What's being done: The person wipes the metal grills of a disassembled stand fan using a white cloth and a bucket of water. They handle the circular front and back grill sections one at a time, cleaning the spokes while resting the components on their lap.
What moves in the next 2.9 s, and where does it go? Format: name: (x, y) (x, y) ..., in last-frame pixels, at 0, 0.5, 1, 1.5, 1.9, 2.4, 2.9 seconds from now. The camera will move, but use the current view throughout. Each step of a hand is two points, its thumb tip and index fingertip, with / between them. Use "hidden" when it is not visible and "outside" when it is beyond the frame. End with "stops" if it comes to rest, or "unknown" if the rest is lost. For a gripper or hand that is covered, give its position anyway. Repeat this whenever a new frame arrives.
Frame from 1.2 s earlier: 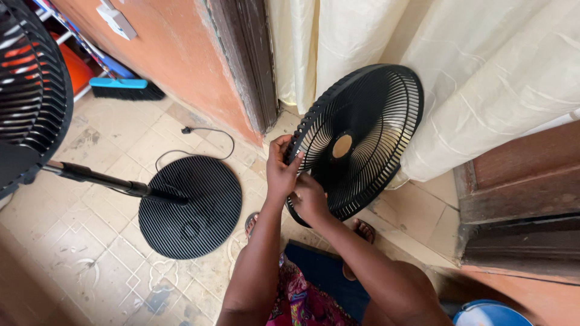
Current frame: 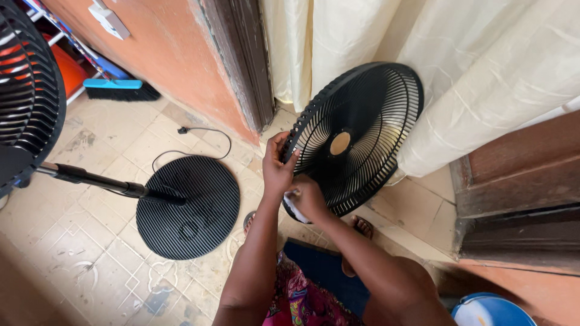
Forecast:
white cloth: (295, 206) (291, 203) (305, 192) (302, 206) (307, 195) (307, 206) (297, 204)
right hand: (292, 196)/(293, 191) (291, 197)/(291, 194) (301, 193)/(301, 188) (297, 198)/(297, 194) (301, 195)/(300, 192) (300, 199)/(300, 195) (297, 205)/(297, 203)

